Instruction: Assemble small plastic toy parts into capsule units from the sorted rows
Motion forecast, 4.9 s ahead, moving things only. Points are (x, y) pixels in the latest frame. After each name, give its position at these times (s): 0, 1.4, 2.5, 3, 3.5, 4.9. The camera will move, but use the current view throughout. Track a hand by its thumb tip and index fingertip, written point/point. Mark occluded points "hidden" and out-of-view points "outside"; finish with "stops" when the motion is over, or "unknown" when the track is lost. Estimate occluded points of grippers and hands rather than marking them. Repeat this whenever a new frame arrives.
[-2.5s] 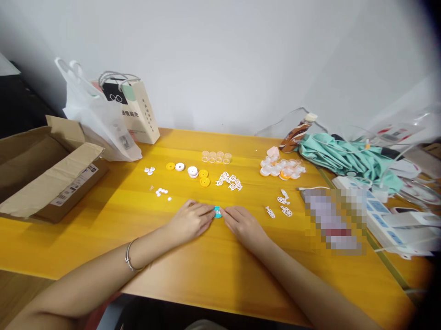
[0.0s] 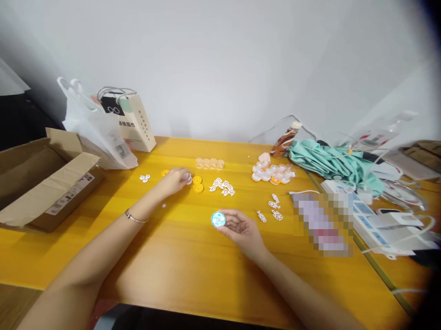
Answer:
teal round base: (218, 219) (218, 221) (217, 225) (217, 227) (215, 228) (217, 221)
white round cap: (188, 178) (207, 217) (211, 224) (211, 227) (209, 228) (194, 223)
left hand: (189, 178)/(192, 176) (204, 223)/(210, 209) (209, 233)/(215, 216) (206, 233)/(218, 218) (206, 233)/(217, 219) (194, 226)/(197, 223)
right hand: (218, 229)/(219, 213) (217, 231)/(220, 215) (214, 234)/(213, 218) (213, 236)/(211, 224) (212, 238)/(210, 222) (215, 230)/(218, 214)

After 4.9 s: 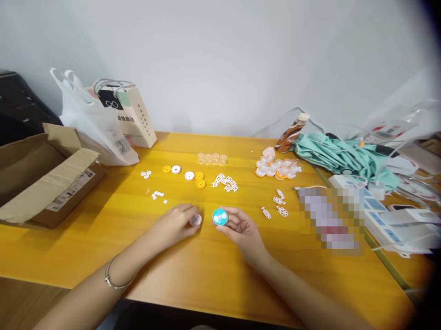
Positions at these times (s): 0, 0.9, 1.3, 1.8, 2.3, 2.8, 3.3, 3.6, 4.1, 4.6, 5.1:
teal round base: (220, 217) (211, 227) (209, 226) (216, 219) (218, 217) (217, 220) (218, 222) (218, 224) (218, 227) (215, 224) hidden
white round cap: (196, 220) hidden hidden (198, 221) (202, 212) (207, 219) (210, 222) (212, 224) (212, 226) (209, 223) (209, 224)
left hand: (196, 223)/(199, 220) (215, 225)/(213, 218) (215, 223)/(212, 217) (200, 215)/(204, 207) (201, 219)/(206, 207) (205, 226)/(210, 212) (210, 231)/(216, 215) (212, 233)/(216, 217) (211, 233)/(217, 217) (210, 231)/(218, 217) (208, 228)/(217, 218)
right hand: (217, 227)/(220, 211) (210, 239)/(211, 222) (209, 238)/(209, 219) (214, 230)/(217, 214) (216, 227)/(220, 213) (215, 230)/(218, 216) (214, 234)/(215, 219) (213, 235)/(214, 220) (214, 235)/(213, 221) (212, 234)/(218, 216) (227, 217)/(226, 212)

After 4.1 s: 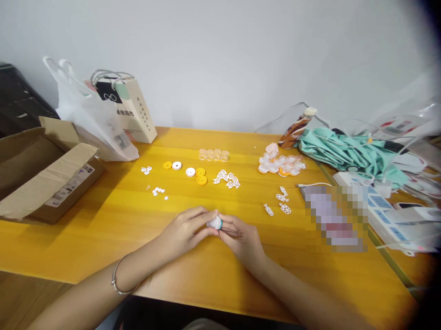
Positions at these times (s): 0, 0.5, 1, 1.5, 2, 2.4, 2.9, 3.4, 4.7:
white cutout piece with tab: (269, 210) (269, 210) (269, 210) (267, 208) (231, 212) (217, 217) (208, 208) (211, 203) (218, 200)
white cutout piece: hidden hidden hidden hidden hidden hidden hidden (230, 187) (222, 201)
left hand: (214, 230)/(220, 214) (213, 228)/(221, 214) (210, 225)/(219, 215) (215, 223)/(219, 201) (215, 225)/(220, 208) (210, 219)/(216, 215) (203, 210)/(208, 207) (205, 205)/(208, 203) (212, 205)/(215, 203)
right hand: (217, 231)/(215, 218) (215, 231)/(221, 213) (229, 214)/(229, 209) (266, 213)/(270, 210) (236, 210)/(231, 209) (225, 209)/(224, 210) (219, 182)/(217, 183) (228, 192)/(230, 184) (221, 206)/(219, 197)

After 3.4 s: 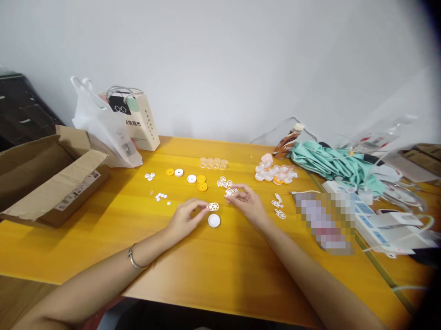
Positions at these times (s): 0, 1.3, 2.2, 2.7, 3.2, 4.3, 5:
white cutout piece: (229, 192) (222, 206) (223, 209) (230, 191) hidden hidden hidden
left hand: (207, 209)/(210, 208) (213, 210)/(216, 208) (214, 213)/(219, 207) (212, 210)/(215, 206) stops
right hand: (227, 197)/(229, 190) (221, 211)/(220, 202) (221, 211)/(220, 206) (233, 196)/(229, 194) (230, 195)/(225, 189) (230, 196)/(233, 197) (229, 200)/(228, 190)

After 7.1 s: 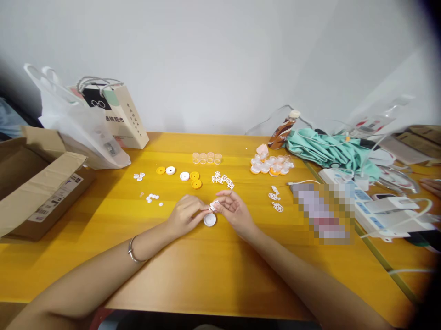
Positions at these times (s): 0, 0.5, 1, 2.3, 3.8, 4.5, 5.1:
teal round base: hidden hidden hidden (213, 209) (223, 213) (222, 214) (223, 218)
white round cap: (210, 219) (210, 219) (210, 216) (207, 206) (221, 206) (219, 210) (220, 216)
white cutout piece with tab: (214, 206) (217, 206) (210, 215) (205, 202) (217, 200) (213, 205) (213, 212)
white cutout piece: (216, 205) (218, 204) (212, 214) (205, 201) (218, 200) (214, 204) (214, 211)
clear plastic dome: (196, 159) (196, 159) (196, 159) (196, 159) (208, 193) (200, 200) (207, 211)
left hand: (208, 212)/(208, 211) (212, 232)/(210, 212) (213, 224)/(211, 211) (209, 213)/(210, 202) (208, 204)/(208, 189) (201, 209)/(199, 193) (208, 220)/(210, 202)
right hand: (214, 205)/(219, 196) (218, 205)/(219, 201) (214, 213)/(208, 212) (217, 205)/(213, 201) (225, 206)/(220, 197) (221, 217)/(222, 205) (219, 225)/(221, 210)

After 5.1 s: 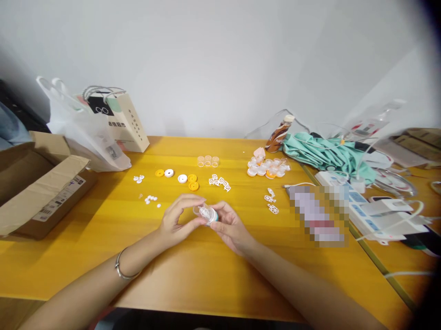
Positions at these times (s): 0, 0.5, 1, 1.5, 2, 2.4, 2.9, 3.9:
teal round base: (216, 218) (214, 218) (211, 222) (208, 223) (208, 222) (213, 216) (208, 217) (206, 222)
white cutout piece with tab: (207, 212) (206, 211) (207, 209) (205, 209) (205, 208) (204, 208) (208, 202) (204, 207)
white cutout piece: (207, 211) (207, 210) (207, 208) (206, 208) (205, 207) (205, 207) (208, 201) (205, 206)
clear plastic dome: (201, 211) (204, 210) (206, 206) (204, 207) (204, 206) (202, 206) (208, 201) (204, 205)
left hand: (201, 220)/(203, 202) (202, 218)/(204, 203) (201, 211)/(206, 200) (200, 209)/(205, 203) (202, 207)/(209, 195) (206, 213)/(201, 202) (203, 209)/(207, 197) (200, 205)/(206, 197)
right hand: (211, 225)/(214, 210) (211, 223)/(213, 211) (214, 210)/(205, 211) (213, 212)/(206, 209) (212, 214)/(208, 209) (207, 221)/(213, 211) (214, 211)/(213, 207) (210, 215)/(210, 213)

